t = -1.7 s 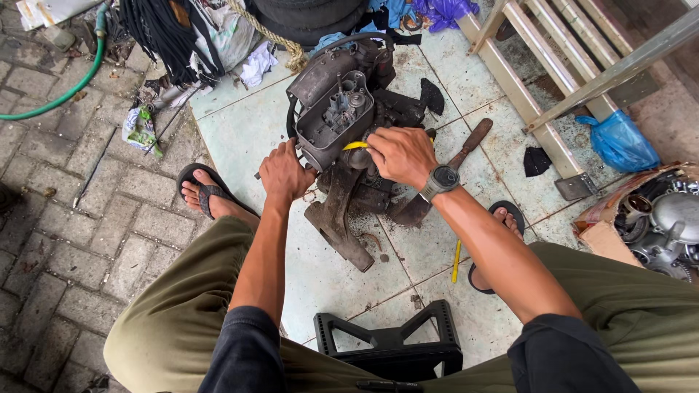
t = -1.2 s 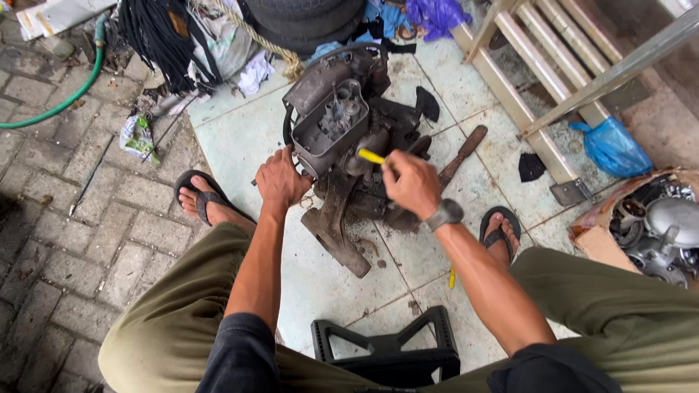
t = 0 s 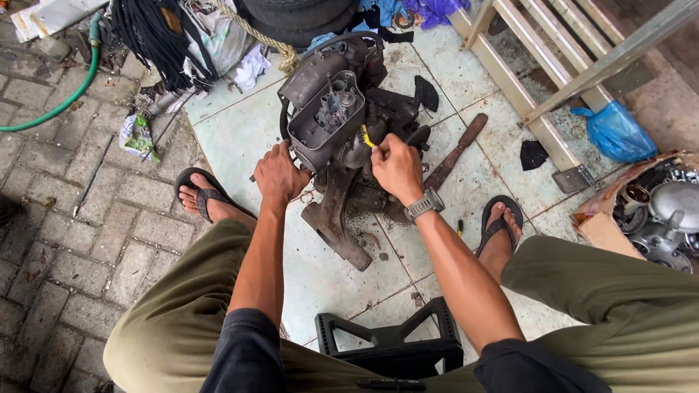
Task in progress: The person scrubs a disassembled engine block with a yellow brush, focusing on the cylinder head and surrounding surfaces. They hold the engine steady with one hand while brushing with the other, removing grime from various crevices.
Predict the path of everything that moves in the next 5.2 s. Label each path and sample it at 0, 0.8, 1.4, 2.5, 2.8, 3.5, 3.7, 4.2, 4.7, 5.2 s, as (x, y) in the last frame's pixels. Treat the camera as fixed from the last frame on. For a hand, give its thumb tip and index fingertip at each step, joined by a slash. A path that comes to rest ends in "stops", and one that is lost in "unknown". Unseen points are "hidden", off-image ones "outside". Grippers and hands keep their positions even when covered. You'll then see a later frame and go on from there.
yellow-handled brush: (370, 144) (362, 163) (358, 176) (360, 159) (351, 168) (369, 157) (375, 151) (367, 173) (373, 170) (385, 129)
right hand: (376, 149)/(381, 154) (364, 171)/(367, 177) (375, 188)/(368, 183) (370, 174)/(367, 168) (360, 185)/(359, 178) (379, 166)/(380, 164) (384, 159)/(387, 161) (370, 184)/(373, 185) (376, 180)/(376, 182) (391, 139)/(392, 140)

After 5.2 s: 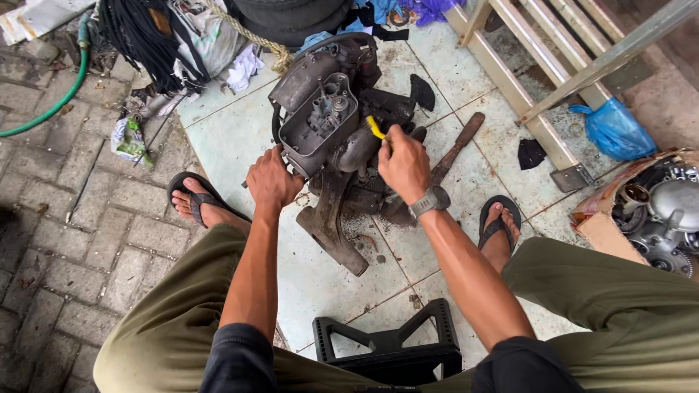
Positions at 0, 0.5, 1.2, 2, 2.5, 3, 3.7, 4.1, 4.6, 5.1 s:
yellow-handled brush: (379, 133) (400, 120) (379, 137) (386, 148) (375, 164) (371, 171) (394, 143) (390, 124) (392, 119) (406, 110)
left hand: (294, 178)/(280, 147) (294, 177)/(281, 148) (292, 177)/(281, 149) (289, 176)/(281, 154) (293, 175)/(283, 157) (291, 175)/(283, 159) stops
right hand: (386, 143)/(387, 144) (406, 131)/(409, 130) (395, 137)/(395, 138) (386, 158)/(387, 159) (376, 173)/(376, 175) (371, 180)/(373, 184) (394, 152)/(394, 157) (397, 135)/(396, 137) (401, 130)/(401, 131) (417, 119)/(416, 119)

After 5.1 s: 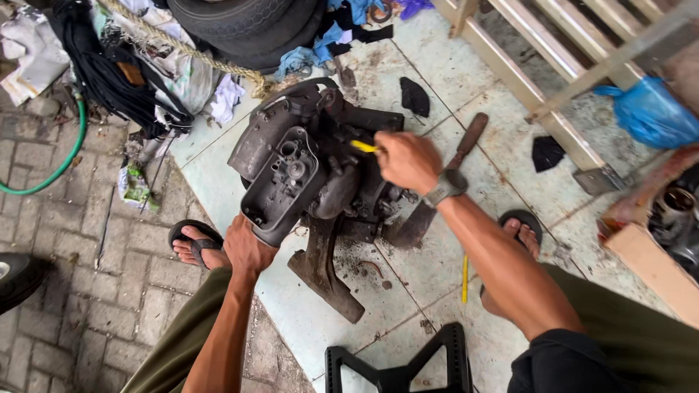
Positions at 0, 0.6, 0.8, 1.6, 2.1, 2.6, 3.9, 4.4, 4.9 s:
yellow-handled brush: (370, 148) (362, 144) (374, 134) (379, 196) (358, 182) (356, 175) (354, 166) (353, 173) (357, 182)
left hand: (274, 228)/(259, 218) (283, 225)/(265, 220) (282, 223)/(266, 218) (248, 211)/(241, 204) (251, 211)/(241, 204) (249, 202)/(247, 202) (245, 201)/(245, 197) stops
right hand: (383, 156)/(383, 155) (372, 153)/(376, 150) (384, 144)/(385, 139) (387, 205)/(390, 201) (369, 188)/(369, 187) (363, 179)/(367, 178) (364, 172)/(366, 170) (363, 177)/(363, 174) (367, 190)/(371, 188)

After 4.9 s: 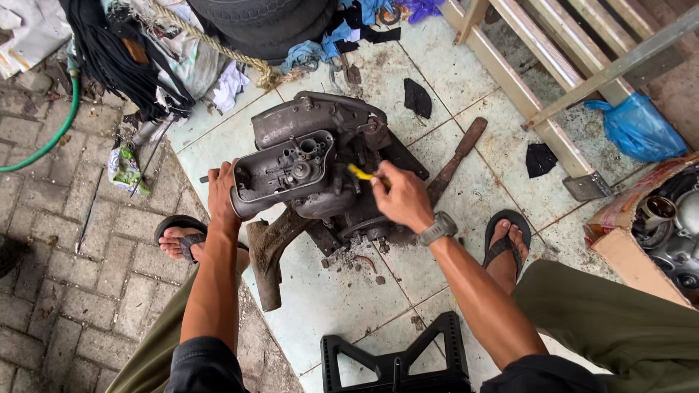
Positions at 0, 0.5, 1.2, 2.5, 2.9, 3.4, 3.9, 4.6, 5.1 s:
yellow-handled brush: (366, 176) (362, 181) (360, 179) (387, 183) (359, 164) (371, 165) (355, 157) (371, 146) (374, 167)
right hand: (375, 185)/(379, 183) (369, 194)/(369, 196) (367, 189)/(366, 185) (395, 196)/(391, 190) (372, 175)/(368, 177) (383, 178)/(381, 177) (366, 172)/(360, 165) (383, 161)/(376, 158) (385, 179)/(379, 175)

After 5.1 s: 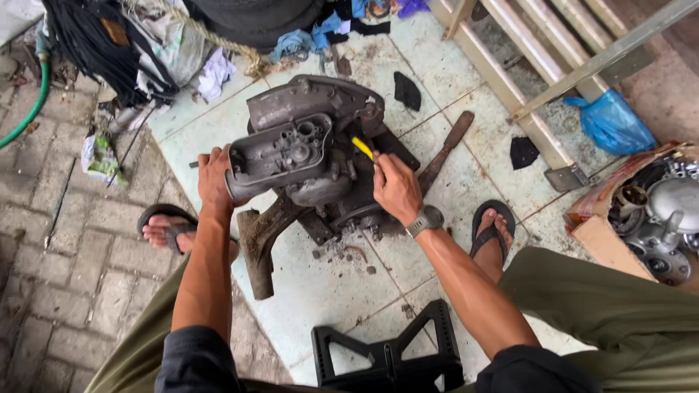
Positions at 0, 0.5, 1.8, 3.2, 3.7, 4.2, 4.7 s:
yellow-handled brush: (368, 153) (368, 157) (367, 147) (403, 128) (409, 132) (373, 151) (374, 157)
right hand: (379, 165)/(373, 161) (376, 174)/(373, 166) (379, 155)/(374, 154) (413, 130)/(417, 135) (419, 137)/(422, 138) (382, 159)/(382, 159) (383, 166)/(382, 168)

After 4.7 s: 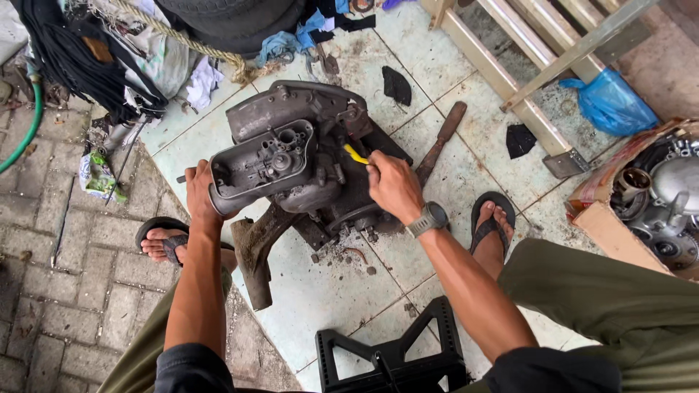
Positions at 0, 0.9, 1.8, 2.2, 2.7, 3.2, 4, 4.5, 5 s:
yellow-handled brush: (362, 159) (349, 157) (340, 192) (340, 196) (341, 196) (353, 224) (338, 210) (323, 238) (319, 234)
grimy engine block: (297, 168) (299, 166) (300, 165) (304, 165) (304, 163) (310, 171) (337, 161) (329, 165) (326, 169)
left hand: (224, 181)/(227, 182) (226, 179)/(227, 179) (229, 178)/(229, 176) (230, 180)/(231, 177) (234, 180)/(233, 176) (245, 183)/(243, 182) (279, 190)/(270, 169) (273, 205)/(245, 178) (266, 220)/(220, 189)
right hand: (371, 168)/(370, 170) (362, 160)/(363, 164) (342, 204)/(346, 207) (342, 209)/(343, 212) (344, 208)/(343, 212) (363, 235)/(358, 224) (351, 224)/(345, 216) (340, 249)/(336, 242) (336, 246)/(331, 240)

